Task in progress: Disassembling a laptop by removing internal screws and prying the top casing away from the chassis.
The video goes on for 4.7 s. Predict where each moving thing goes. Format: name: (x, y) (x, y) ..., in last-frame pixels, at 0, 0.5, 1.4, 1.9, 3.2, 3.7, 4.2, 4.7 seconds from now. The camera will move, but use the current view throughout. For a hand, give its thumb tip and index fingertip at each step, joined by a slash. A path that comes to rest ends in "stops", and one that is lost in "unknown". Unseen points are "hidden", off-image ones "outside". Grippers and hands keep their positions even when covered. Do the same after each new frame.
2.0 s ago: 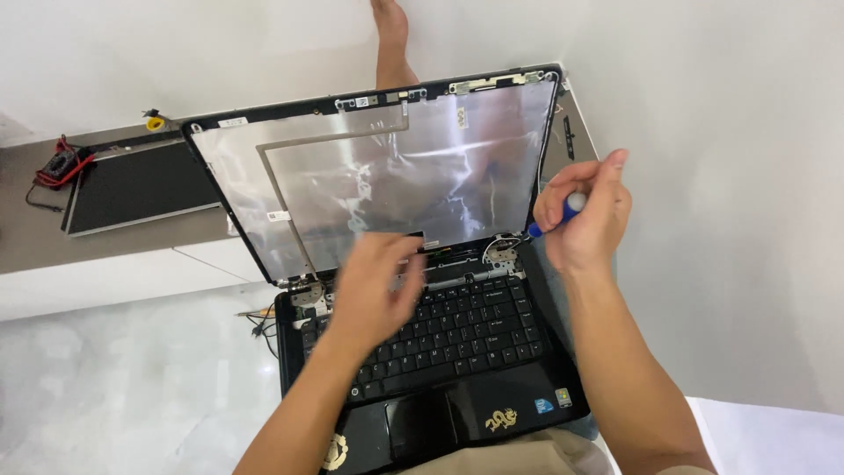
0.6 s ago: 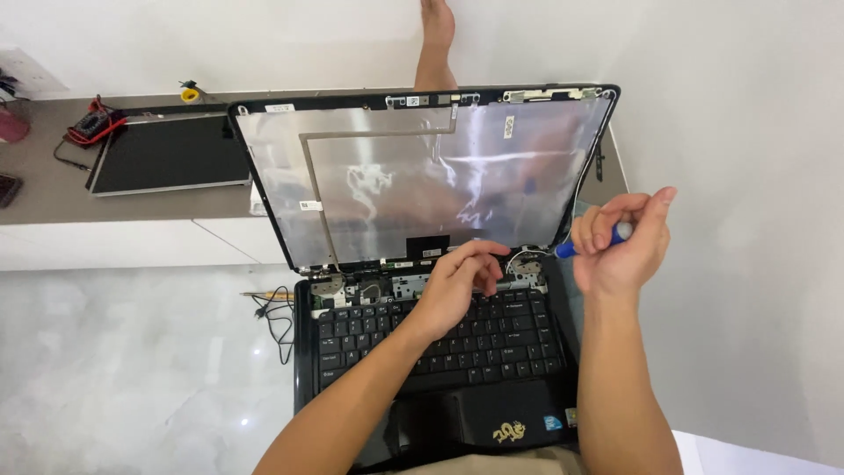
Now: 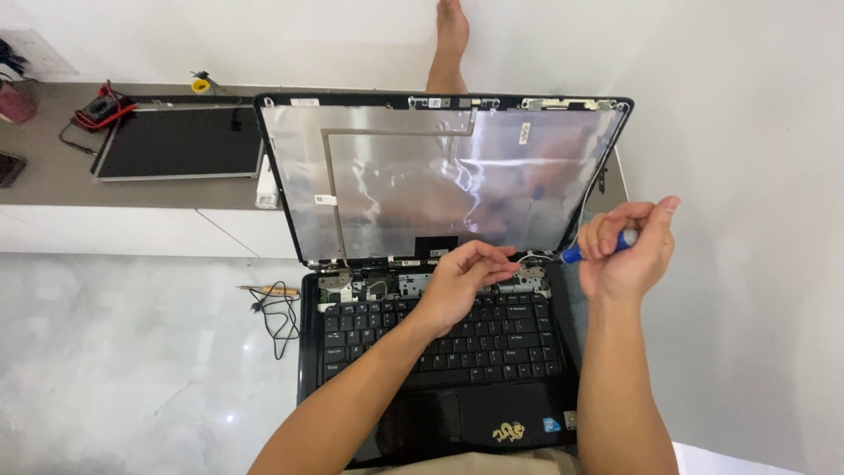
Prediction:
blue-handled screwdriver: (580, 252) (550, 249) (551, 245) (559, 255) (539, 263) (544, 262) (543, 264) (548, 256)
left hand: (490, 257)/(507, 260) (479, 266)/(510, 270) (501, 286)/(501, 268) (505, 279)/(516, 263) (530, 274)/(525, 269) (526, 278)/(537, 258) (529, 276)/(527, 270) (532, 271)/(530, 268)
right hand: (682, 203)/(617, 219) (567, 203)/(531, 213) (560, 251)/(548, 234) (544, 254)/(538, 228) (549, 258)/(543, 231) (551, 253)/(531, 220) (547, 243)/(561, 219) (553, 267)/(538, 227)

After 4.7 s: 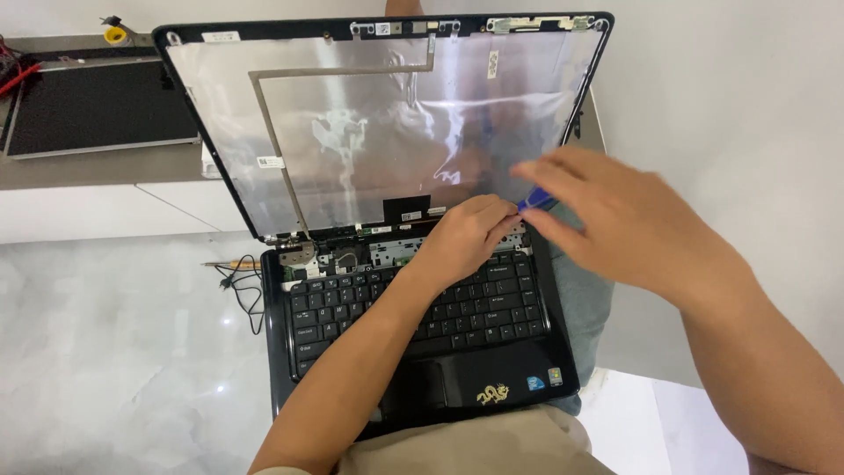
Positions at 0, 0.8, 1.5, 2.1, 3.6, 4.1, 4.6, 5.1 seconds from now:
blue-handled screwdriver: (533, 201) (527, 202) (536, 198) (553, 194) hidden hidden hidden (589, 235)
foil-lined laptop lid: (392, 129) (392, 129) (392, 129) (392, 129) (392, 129) (392, 129) (401, 144) (409, 158)
left hand: (516, 220)/(514, 216) (511, 228)/(514, 218) (497, 234)/(510, 214) (505, 233)/(504, 227) (171, 200)/(182, 195) (327, 163)/(328, 153) (314, 154)/(316, 146) (214, 206)/(257, 194)
right hand: (539, 212)/(521, 169) (554, 210)/(526, 184) (548, 210)/(517, 170) (568, 206)/(541, 167) unknown

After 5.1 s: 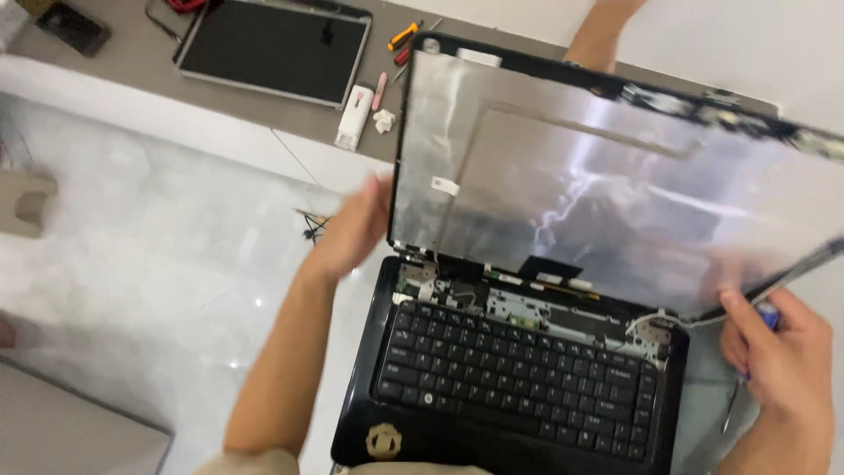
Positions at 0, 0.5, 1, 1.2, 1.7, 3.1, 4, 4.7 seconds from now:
blue-handled screwdriver: (761, 330) (786, 328) (772, 338) (780, 336) (774, 339) (773, 333) (796, 351) (793, 368)
foil-lined laptop lid: (587, 187) (605, 176) (615, 172) (621, 166) (602, 189) (593, 182) (634, 155) (569, 125)
left hand: (376, 181)/(411, 176) (409, 208)/(420, 191) (410, 196)/(421, 176) (412, 199)/(419, 174) (373, 177)/(406, 172) (394, 180)/(405, 185) (404, 191)/(421, 181) (371, 168)/(385, 152)
right hand: (733, 296)/(736, 309) (753, 287)/(765, 305) (756, 299)/(757, 302) (759, 295)/(761, 297) (754, 296)/(751, 298) (749, 288)/(747, 295) (791, 291)/(791, 286) (793, 285)/(773, 253)

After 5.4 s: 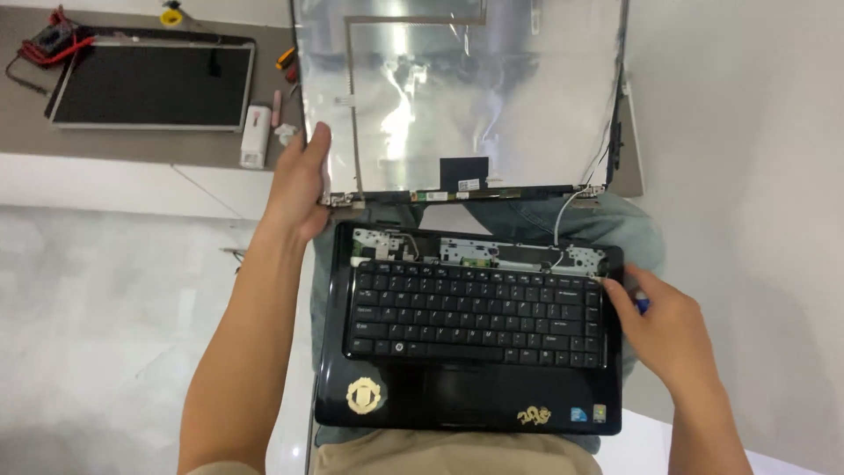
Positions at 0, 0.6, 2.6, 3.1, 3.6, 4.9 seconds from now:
blue-handled screwdriver: (641, 303) (663, 348) hidden hidden hidden hidden
foil-lined laptop lid: (459, 86) (445, 120) (470, 151) (488, 153) (500, 177) (480, 167)
black laptop top casing with keyboard: (472, 336) (483, 345) hidden hidden (713, 215) (546, 322)
left hand: (320, 129)/(332, 126) (324, 138)/(340, 134) (350, 142)/(351, 138) (360, 147)/(352, 145) (387, 162)/(375, 139) (400, 314)/(367, 279)
right hand: (610, 289)/(625, 273) (645, 306)/(639, 300) unknown

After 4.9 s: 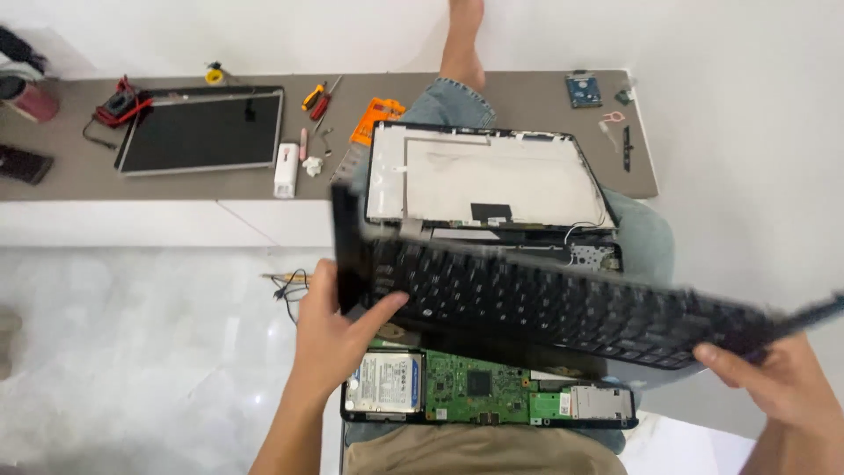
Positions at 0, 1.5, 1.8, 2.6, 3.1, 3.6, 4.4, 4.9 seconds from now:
blue-handled screwdriver: hidden (658, 315) (651, 310) (604, 191) (588, 150) (579, 181) (574, 173) (579, 148)
black laptop top casing with keyboard: (541, 310) (490, 333) (489, 336) (471, 328) stops
pink folding blade tool: (303, 144) (303, 144) (303, 144) (303, 144) (303, 144) (303, 144) (294, 159) (296, 92)
left hand: (398, 303)/(367, 276) (386, 313)/(332, 290) (383, 307)/(329, 295) (316, 239)/(308, 255) (326, 141)/(334, 156) (295, 154)/(301, 162) (301, 184)/(290, 158) (302, 109)/(294, 112)
right hand: (709, 360)/(713, 357) (614, 313)/(637, 275) (615, 306)/(628, 289) unknown

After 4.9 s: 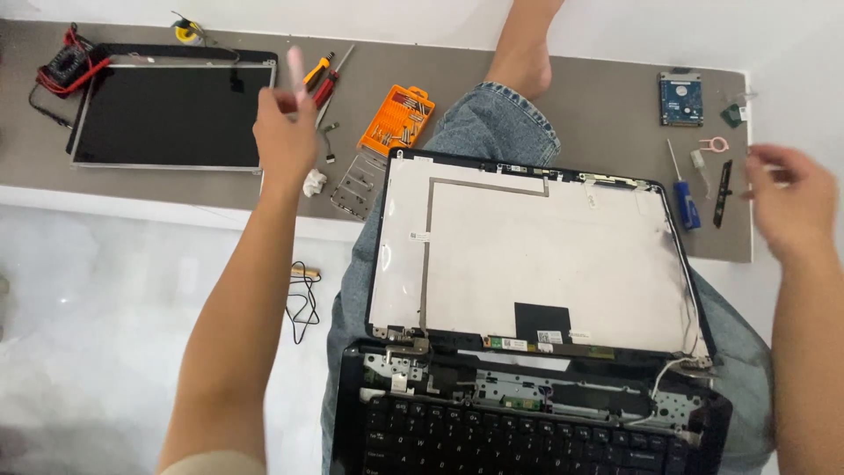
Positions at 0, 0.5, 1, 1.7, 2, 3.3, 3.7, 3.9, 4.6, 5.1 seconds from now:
pink folding blade tool: (297, 77) (582, 401) outside outside outside outside outside outside outside outside
left hand: (305, 103)/(294, 106) (539, 434)/(561, 393) outside outside outside outside outside outside outside outside
right hand: (751, 168)/(753, 155) (664, 390)/(605, 349) outside outside outside outside outside outside outside outside

